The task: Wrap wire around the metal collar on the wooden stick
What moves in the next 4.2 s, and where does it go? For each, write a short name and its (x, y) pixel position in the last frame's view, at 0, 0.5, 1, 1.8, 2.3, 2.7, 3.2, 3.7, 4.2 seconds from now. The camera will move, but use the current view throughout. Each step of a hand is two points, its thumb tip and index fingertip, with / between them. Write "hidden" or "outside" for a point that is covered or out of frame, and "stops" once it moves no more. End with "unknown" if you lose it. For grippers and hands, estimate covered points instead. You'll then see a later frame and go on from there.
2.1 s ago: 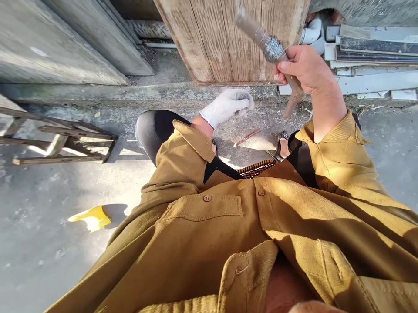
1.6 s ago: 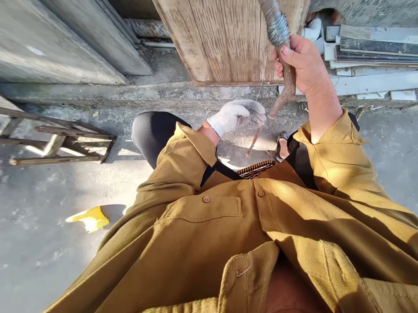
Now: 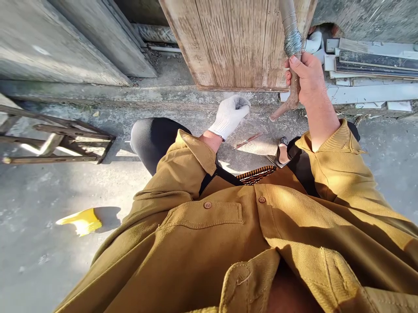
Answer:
forked wooden stick with wire-wrapped metal collar: (294, 47) (295, 47) (289, 58) (271, 111) (255, 93) (258, 93) (266, 80) (265, 128) (282, 63)
thin wire with small reddish stick spool: (248, 141) (246, 137) (247, 141) (246, 131) (245, 134) (244, 131) (248, 140) (244, 126) (250, 132)
left hand: (249, 110)/(251, 104) (246, 113)/(249, 106) (247, 112)/(249, 109) (246, 111)/(251, 113) (249, 104)/(248, 108) (254, 107)/(254, 109) (254, 105)/(255, 108) (251, 108)/(251, 111) (254, 112)/(254, 114)
right hand: (284, 57)/(290, 63) (290, 60)/(293, 63) (284, 71)/(287, 71) (276, 120)/(265, 117) (257, 103)/(258, 101) (259, 102)/(260, 101) (264, 90)/(264, 85) (274, 128)/(267, 126) (279, 77)/(278, 79)

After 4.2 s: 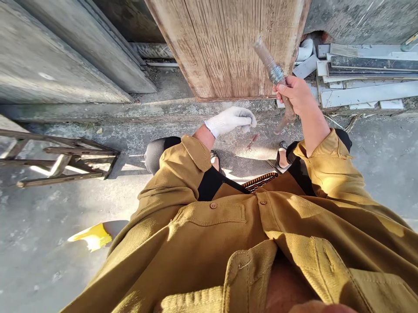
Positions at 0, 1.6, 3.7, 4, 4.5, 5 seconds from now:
forked wooden stick with wire-wrapped metal collar: (278, 76) (264, 140) (265, 136) (266, 125) (272, 94) (264, 141)
thin wire with small reddish stick spool: (251, 143) (237, 137) (244, 139) (235, 150) (241, 141) (237, 142)
right hand: (276, 89)/(275, 91) (270, 138)/(267, 135) (269, 139)/(265, 136) (271, 131)/(267, 126) (274, 104)/(280, 100) (271, 144)/(266, 141)

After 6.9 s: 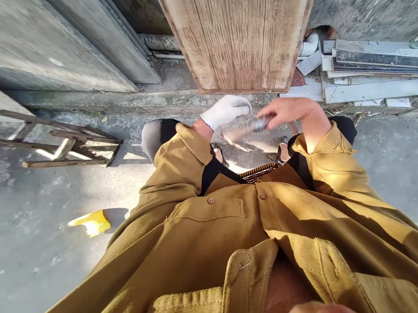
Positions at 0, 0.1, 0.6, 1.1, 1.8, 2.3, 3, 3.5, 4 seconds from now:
forked wooden stick with wire-wrapped metal collar: (260, 124) (263, 98) (263, 101) (266, 95) (267, 130) (282, 63) (265, 126) (272, 80) (263, 133)
thin wire with small reddish stick spool: (238, 145) (234, 142) (234, 138) (235, 142) (231, 141) (229, 140) (230, 139) (229, 145) (235, 140)
left hand: (247, 111)/(249, 113) (247, 107)/(249, 111) (250, 119)/(251, 122) (248, 107)/(249, 111) (251, 113)/(249, 117) (256, 113)/(253, 119) (251, 112)/(249, 116) (256, 122)/(254, 125) (246, 113)/(247, 117)
right hand: (263, 130)/(263, 125) (263, 112)/(265, 109) (269, 109)/(268, 104) (268, 108)/(264, 104) (272, 129)/(272, 125) (273, 74)/(274, 77) (268, 128)/(265, 126) (269, 93)/(278, 92) (263, 128)/(263, 124)

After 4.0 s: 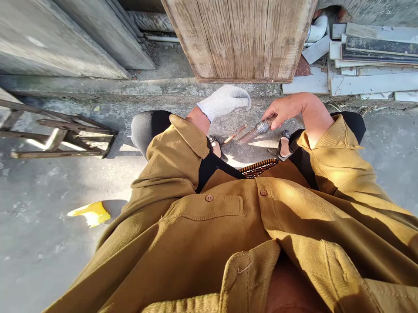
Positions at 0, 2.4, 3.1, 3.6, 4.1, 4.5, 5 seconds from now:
forked wooden stick with wire-wrapped metal collar: (264, 127) hidden hidden (272, 80) (262, 115) (269, 84) (263, 123)
thin wire with small reddish stick spool: (234, 134) (226, 137) (237, 147) (240, 153) (238, 147) (247, 153) (237, 150)
left hand: (247, 105)/(248, 109) (251, 104)/(250, 107) (252, 109)/(249, 112) (258, 118)/(255, 121) (249, 109)/(249, 112) (258, 118)/(255, 121) (250, 110)/(250, 113)

